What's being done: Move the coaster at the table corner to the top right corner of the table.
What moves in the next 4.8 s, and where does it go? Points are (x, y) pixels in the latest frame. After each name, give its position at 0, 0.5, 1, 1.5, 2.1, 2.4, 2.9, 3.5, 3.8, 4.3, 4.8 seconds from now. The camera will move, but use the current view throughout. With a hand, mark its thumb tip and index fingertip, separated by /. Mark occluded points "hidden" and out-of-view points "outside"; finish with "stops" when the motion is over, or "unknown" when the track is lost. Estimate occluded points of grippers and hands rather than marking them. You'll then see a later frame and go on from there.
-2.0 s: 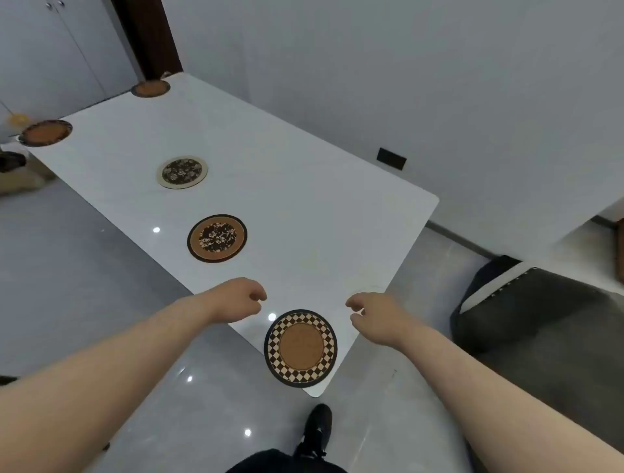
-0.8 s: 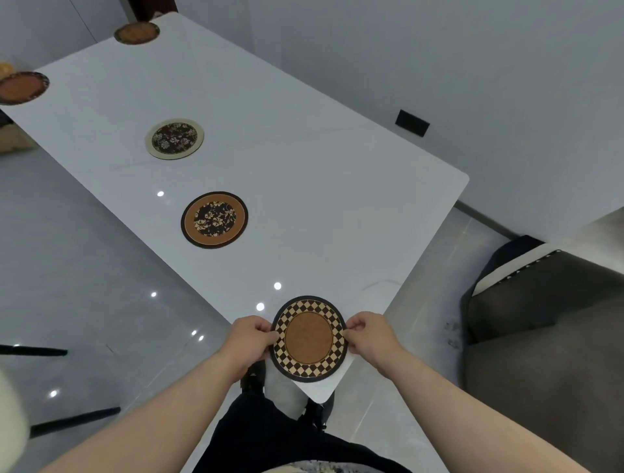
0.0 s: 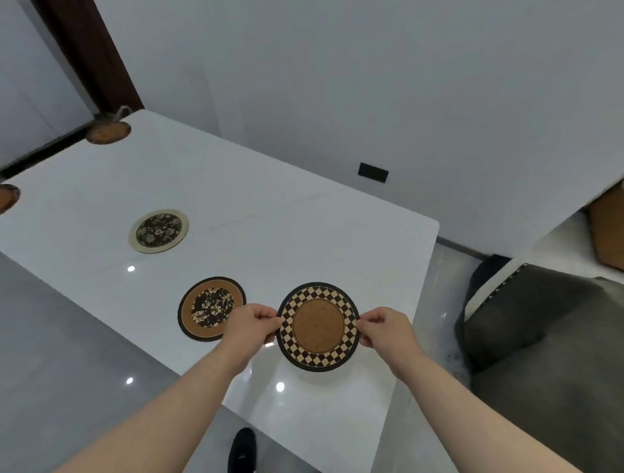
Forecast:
checkered-rim round coaster: (318, 327) (272, 291) (306, 254) (352, 226) (360, 219) (360, 220) (356, 221) stops
left hand: (280, 321)/(281, 319) (243, 279)/(244, 279) (280, 241)/(283, 241) (328, 218)/(329, 218) (341, 211)/(342, 210) (341, 229)/(345, 197) (339, 232)/(346, 201) (337, 234)/(346, 204) (338, 233)/(347, 201) (338, 232)/(347, 203) (337, 226)/(341, 212)
right hand: (360, 324)/(359, 324) (320, 301)/(318, 299) (344, 268)/(344, 265) (383, 238)/(383, 236) (386, 229)/(384, 227) (368, 237)/(393, 219) (366, 240)/(385, 218) (367, 240)/(383, 219) (367, 239)/(384, 218) (367, 240)/(381, 220) (373, 234)/(383, 222)

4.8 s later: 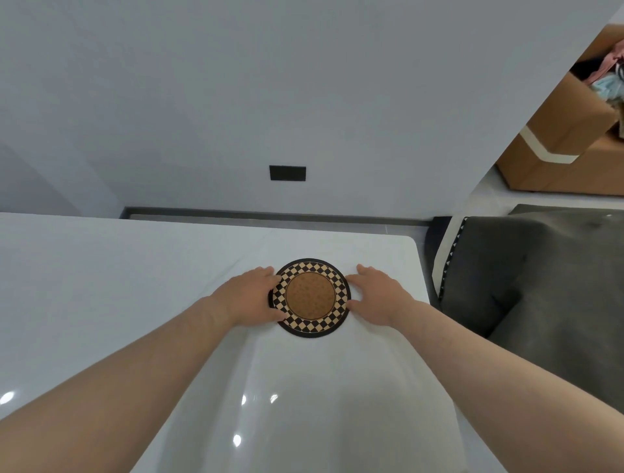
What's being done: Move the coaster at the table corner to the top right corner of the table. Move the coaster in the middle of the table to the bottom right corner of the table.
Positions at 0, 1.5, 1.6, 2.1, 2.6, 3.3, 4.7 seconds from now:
left hand: (287, 313)/(281, 279) outside outside outside outside outside outside
right hand: (343, 300)/(346, 270) outside outside outside outside outside outside

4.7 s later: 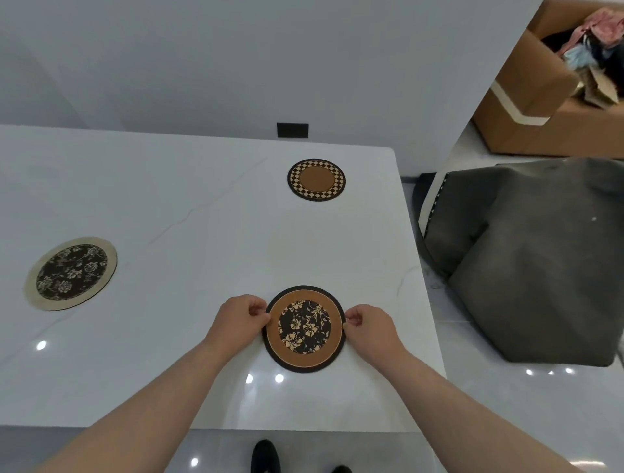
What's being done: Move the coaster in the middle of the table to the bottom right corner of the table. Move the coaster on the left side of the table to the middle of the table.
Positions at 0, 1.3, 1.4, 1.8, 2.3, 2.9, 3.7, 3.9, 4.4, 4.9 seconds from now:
left hand: (270, 315)/(268, 309) (283, 350)/(270, 295) (283, 351)/(270, 296) (284, 349)/(270, 294) (280, 344)/(274, 299) (227, 312)/(246, 281) (87, 367)/(108, 311) (3, 401)/(35, 335) outside outside
right hand: (347, 324)/(343, 320) (332, 347)/(343, 296) (333, 348)/(343, 296) (331, 344)/(343, 295) (333, 341)/(341, 298) (375, 293)/(356, 270) (297, 308)/(282, 267) (250, 321)/(242, 275) (101, 354)/(114, 302) outside/(25, 301)

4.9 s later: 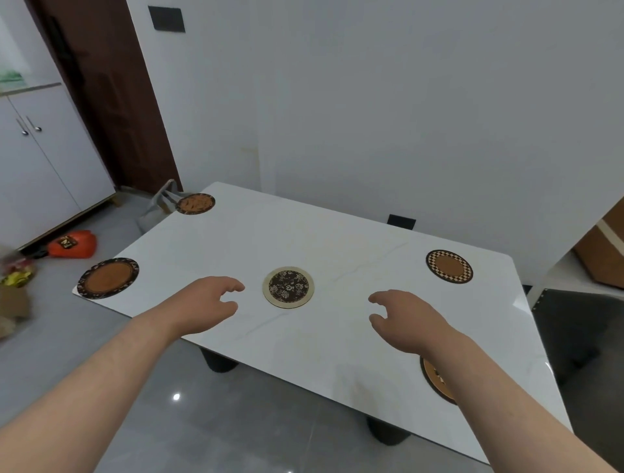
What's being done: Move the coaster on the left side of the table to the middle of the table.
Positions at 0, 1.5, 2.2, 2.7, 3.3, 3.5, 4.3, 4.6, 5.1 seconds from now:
beige-rimmed dark floral coaster: (289, 287) (289, 287) (290, 287) (304, 278) (339, 259) (342, 255) (343, 238) stops
left hand: (233, 302)/(244, 285) (262, 272)/(267, 273) (267, 279)/(274, 276) (284, 270)/(286, 267) (319, 250)/(320, 246) (322, 247)/(323, 244) (326, 231)/(325, 230) (325, 231)/(325, 229) (326, 241)/(323, 224)
right hand: (374, 310)/(368, 291) (318, 274)/(319, 274) (314, 286)/(318, 290) (330, 285)/(329, 279) (366, 262)/(366, 258) (367, 258)/(367, 255) (365, 237)/(364, 236) (363, 239)/(362, 237) (352, 243)/(364, 238)

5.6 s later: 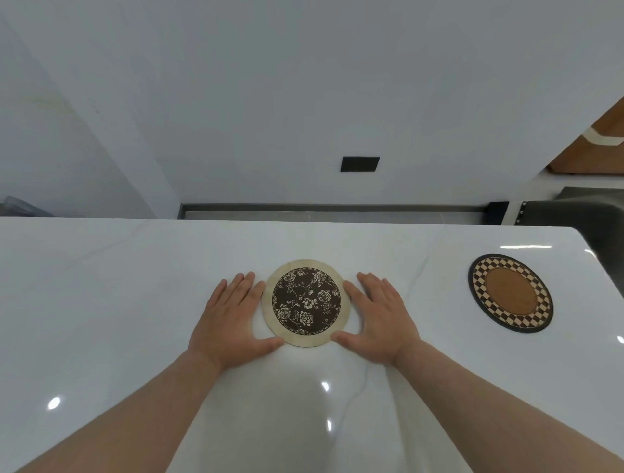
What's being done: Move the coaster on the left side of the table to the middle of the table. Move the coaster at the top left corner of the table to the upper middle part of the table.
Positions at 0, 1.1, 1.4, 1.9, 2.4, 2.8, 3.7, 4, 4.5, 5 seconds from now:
beige-rimmed dark floral coaster: (306, 302) (301, 291) stops
left hand: (285, 335)/(263, 274) (280, 319)/(257, 269) (275, 314)/(256, 271) (270, 311)/(260, 272) (273, 313)/(260, 274) (273, 311)/(260, 275) (234, 348)/(252, 312) outside/(229, 403) outside unknown
right hand: (333, 332)/(347, 278) (329, 317)/(345, 272) (329, 316)/(345, 273) (331, 307)/(344, 272) (329, 305)/(340, 272) (338, 301)/(340, 273) (429, 329)/(406, 299) (485, 413)/(444, 346) outside unknown

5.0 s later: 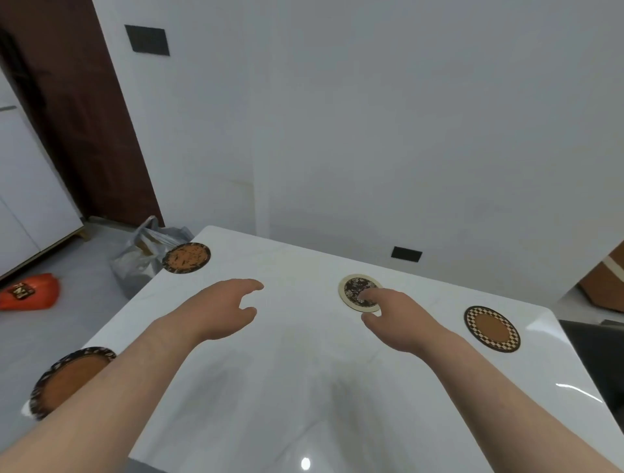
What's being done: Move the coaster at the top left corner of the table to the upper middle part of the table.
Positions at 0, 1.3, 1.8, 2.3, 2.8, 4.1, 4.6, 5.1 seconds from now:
orange and black branch-patterned coaster: (186, 257) (186, 257) (186, 257) (186, 257) (186, 257) (202, 254) (225, 259) (228, 263)
left hand: (255, 305)/(263, 281) outside/(16, 317) (67, 279)/(85, 264) (99, 260)/(114, 254) (141, 252)/(152, 248) (181, 253)/(180, 249) (206, 255)/(205, 250) (209, 269)/(211, 248)
right hand: (367, 310)/(361, 291) (129, 326)/(138, 304) (172, 273)/(178, 261) (190, 256)/(196, 249) (196, 251)/(203, 250) (225, 257)/(222, 258) (247, 262)/(245, 264) (240, 274)/(259, 263)

